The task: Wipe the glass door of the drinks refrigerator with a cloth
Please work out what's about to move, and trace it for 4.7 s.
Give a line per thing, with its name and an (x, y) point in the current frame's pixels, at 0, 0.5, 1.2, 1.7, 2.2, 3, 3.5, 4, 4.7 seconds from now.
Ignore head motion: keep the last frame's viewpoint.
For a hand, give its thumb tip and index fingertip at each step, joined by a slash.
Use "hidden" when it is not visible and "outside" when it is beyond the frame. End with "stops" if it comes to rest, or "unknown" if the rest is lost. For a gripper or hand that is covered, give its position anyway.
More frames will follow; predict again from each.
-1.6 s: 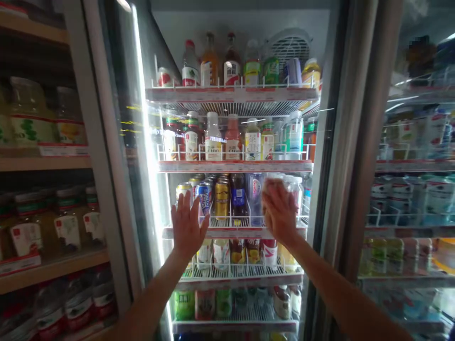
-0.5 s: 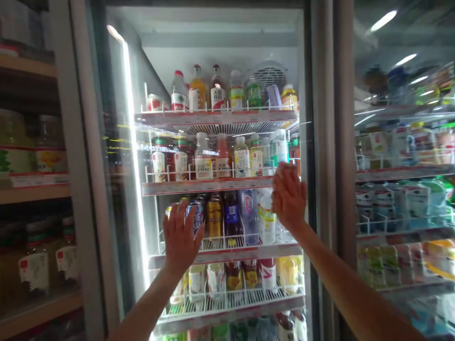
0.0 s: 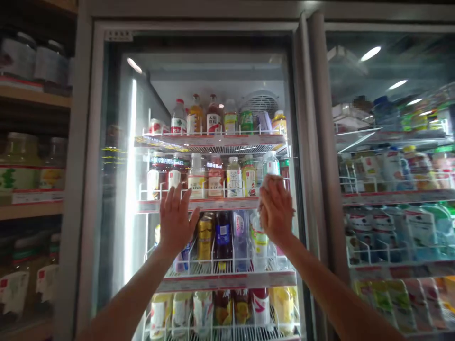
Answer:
small beige wiping cloth: (270, 186) (285, 146) (288, 115) (208, 114) (185, 134) (150, 140) (144, 176) (136, 179) (122, 188)
left hand: (198, 208)/(191, 190) (193, 203)/(188, 185) (165, 165)/(160, 150) (165, 166)/(160, 151) (164, 164)/(157, 147) (169, 151)/(163, 134) (173, 166)/(166, 150) (176, 180)/(172, 161) (167, 196)/(161, 178)
right hand: (268, 202)/(264, 185) (264, 168)/(261, 151) (264, 130)/(264, 115) (217, 130)/(209, 116) (190, 159)/(174, 138) (243, 155)/(246, 136) unknown

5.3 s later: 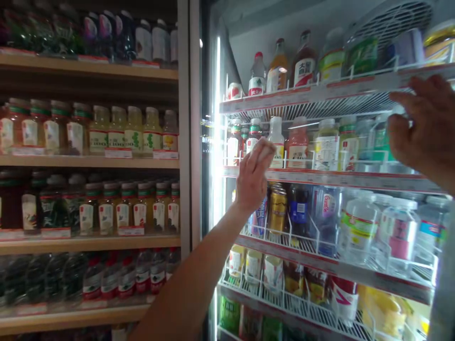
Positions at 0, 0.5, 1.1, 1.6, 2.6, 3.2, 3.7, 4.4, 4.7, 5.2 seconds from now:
small beige wiping cloth: (264, 151) (264, 171) (248, 162) (287, 198) (253, 221) (236, 157) (312, 127) (279, 85) (216, 97) (286, 85)
left hand: (253, 168)/(262, 147) (251, 184)/(256, 164) (265, 186)/(265, 164) (273, 213)/(283, 197) (243, 230)/(250, 217) (256, 176)/(254, 155) (295, 151)/(305, 129) (284, 101)/(285, 79) (241, 105)/(233, 90) (280, 111)/(284, 87)
right hand: (388, 114)/(389, 94) (394, 115)/(388, 94) (395, 155)/(403, 124) (396, 165)/(399, 141) (401, 166)/(399, 143) (403, 165)/(399, 143) (406, 166)/(403, 142) (406, 168)/(416, 138) (406, 169)/(413, 139) (407, 168)/(407, 143)

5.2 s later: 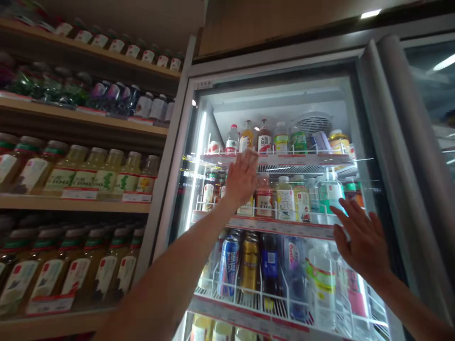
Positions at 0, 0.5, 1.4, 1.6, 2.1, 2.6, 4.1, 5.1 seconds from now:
small beige wiping cloth: (250, 156) (298, 155) (345, 255) (331, 241) (351, 324) (278, 297) (244, 274) outside
left hand: (246, 173)/(249, 156) (305, 176)/(312, 161) (318, 262)/(342, 254) (320, 277)/(346, 265) (324, 339)/(351, 328) (265, 326)/(285, 313) unknown
right hand: (335, 225)/(330, 206) (353, 224)/(368, 202) (379, 231)/(383, 202) (375, 255)/(378, 226) (385, 325)/(378, 294) (360, 323)/(353, 295) (237, 331)/(232, 296) outside

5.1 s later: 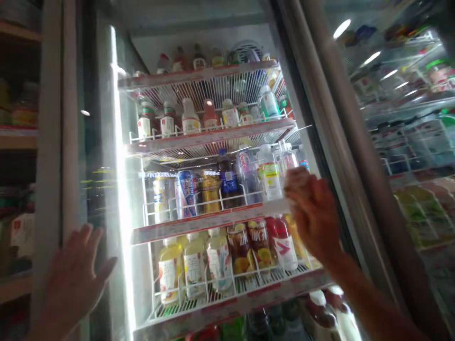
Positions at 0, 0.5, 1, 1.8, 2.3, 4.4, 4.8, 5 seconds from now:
small beige wiping cloth: (296, 182) (302, 204) (152, 256) (202, 239) (323, 252) outside (340, 252) (215, 242)
left hand: (111, 252)/(98, 223) (114, 277)/(104, 248) (135, 284)/(121, 257) (138, 290)/(127, 264) (146, 321)/(129, 304) outside (170, 331)/(167, 289) (155, 293)/(138, 271)
right hand: (285, 209)/(277, 196) (278, 231)/(278, 208) (183, 277)/(171, 253) (198, 274)/(190, 252) (291, 271)/(294, 242) outside (318, 277)/(318, 248) (237, 256)/(225, 233)

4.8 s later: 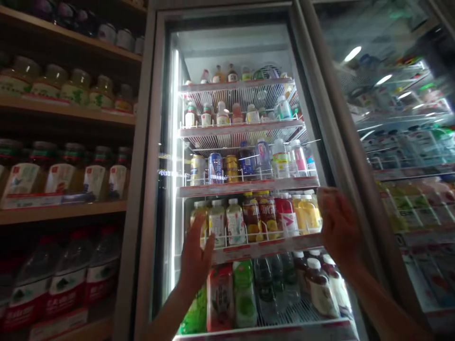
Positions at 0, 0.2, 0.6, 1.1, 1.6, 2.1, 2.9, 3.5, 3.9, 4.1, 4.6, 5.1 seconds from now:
small beige wiping cloth: (327, 200) (241, 195) (219, 191) (225, 155) (166, 203) (224, 196) (311, 195) (293, 212) (256, 233) (289, 225) (244, 253) (252, 242)
left hand: (213, 236)/(208, 219) (197, 225)/(189, 207) (198, 226)/(189, 209) (183, 245)/(182, 226) (154, 257)/(151, 236) (201, 233)/(196, 214) (208, 232)/(203, 215) (217, 251)/(212, 233) (220, 260)/(215, 242) (223, 262)/(216, 244) (247, 289)/(249, 264) (254, 266)/(259, 246)
right hand: (312, 218)/(313, 199) (255, 208)/(249, 188) (243, 193)/(231, 175) (223, 182)/(211, 164) (185, 213)/(165, 204) (236, 210)/(220, 197) (309, 214)/(313, 195) (291, 238)/(294, 221) (278, 248)/(273, 232) (289, 255)/(290, 237) (252, 286)/(248, 258) (294, 274)/(294, 255)

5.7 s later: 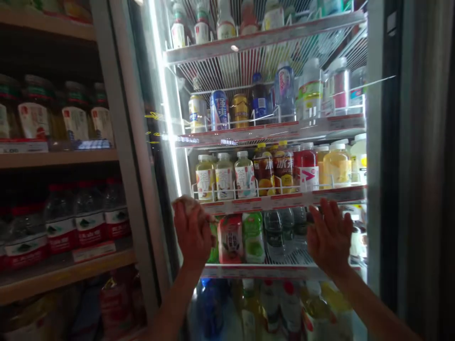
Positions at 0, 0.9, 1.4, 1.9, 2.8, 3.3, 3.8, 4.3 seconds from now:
small beige wiping cloth: (185, 206) (188, 259) (179, 255) (182, 209) (293, 236) (335, 154) (382, 188) (353, 154)
left hand: (209, 220)/(207, 205) (204, 271)/(205, 255) (193, 267)/(194, 254) (206, 225)/(199, 208) (279, 247)/(299, 237) (327, 190)/(347, 168) (371, 227)/(391, 211) (341, 192)/(365, 174)
right hand: (308, 227)/(313, 208) (303, 229)/(311, 208) (307, 231)/(313, 210) (305, 231)/(314, 212) (326, 240)/(328, 218) (386, 236)/(399, 212) (426, 238)/(447, 210) (402, 213)/(423, 185)

